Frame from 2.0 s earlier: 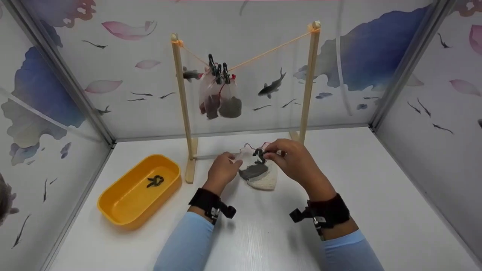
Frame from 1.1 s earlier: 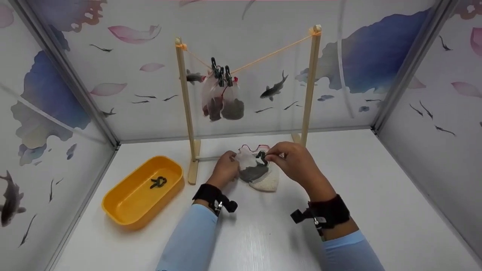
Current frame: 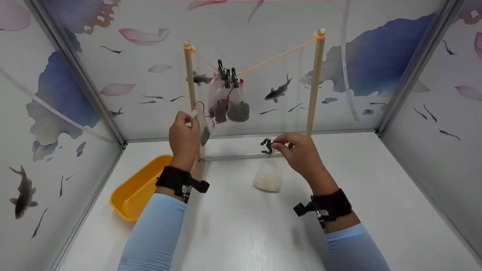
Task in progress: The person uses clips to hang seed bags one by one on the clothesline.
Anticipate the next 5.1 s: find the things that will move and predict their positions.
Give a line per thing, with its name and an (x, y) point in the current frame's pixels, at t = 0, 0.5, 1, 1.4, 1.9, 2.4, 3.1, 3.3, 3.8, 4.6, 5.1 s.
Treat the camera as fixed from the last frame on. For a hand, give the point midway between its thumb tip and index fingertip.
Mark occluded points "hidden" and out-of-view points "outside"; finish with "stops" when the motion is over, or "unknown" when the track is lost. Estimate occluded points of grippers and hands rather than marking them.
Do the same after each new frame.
mesh bag of dark gray seeds: (203, 126) (203, 95) (207, 89) (207, 92) (210, 94) (220, 99) (219, 103) stops
dark green clip: (267, 146) (247, 78) (221, 58) (217, 66) (218, 69) (224, 72) stops
dark green clip: (163, 181) (163, 181) (163, 181) (163, 181) (163, 181) (163, 181) (163, 181) (163, 181) hidden hidden (176, 154)
left hand: (199, 121) (200, 85) (206, 76) (207, 75) (212, 79) (226, 86) (208, 139) (193, 155) (190, 174) (187, 180) (185, 163)
right hand: (275, 145) (258, 78) (229, 55) (221, 61) (221, 66) (250, 79) (280, 128) (275, 141) (257, 160) (253, 166) (255, 164)

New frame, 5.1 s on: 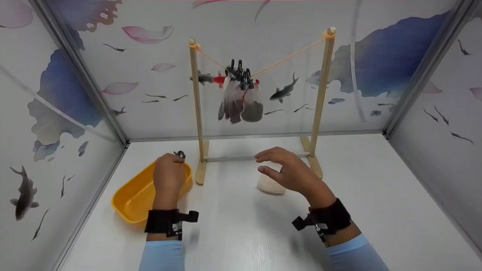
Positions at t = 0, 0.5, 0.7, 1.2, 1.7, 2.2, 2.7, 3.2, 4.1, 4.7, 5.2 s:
mesh bag of white seeds: (270, 181) (270, 181) (270, 181) (270, 181) (274, 180) (258, 186) (247, 188) (244, 191) (228, 169) (207, 118) (213, 96)
dark green clip: (180, 155) (233, 151) (255, 154) (263, 156) (273, 150) (275, 150) (274, 152) (275, 152) (277, 149) (264, 88) (228, 59)
left hand: (189, 164) (240, 151) (255, 152) (262, 154) (271, 178) (256, 184) (240, 184) (234, 182) (225, 155) (204, 105) (213, 75)
right hand: (261, 166) (267, 157) (268, 154) (270, 155) (282, 152) (283, 153) (282, 155) (282, 154) (287, 149) (276, 89) (240, 59)

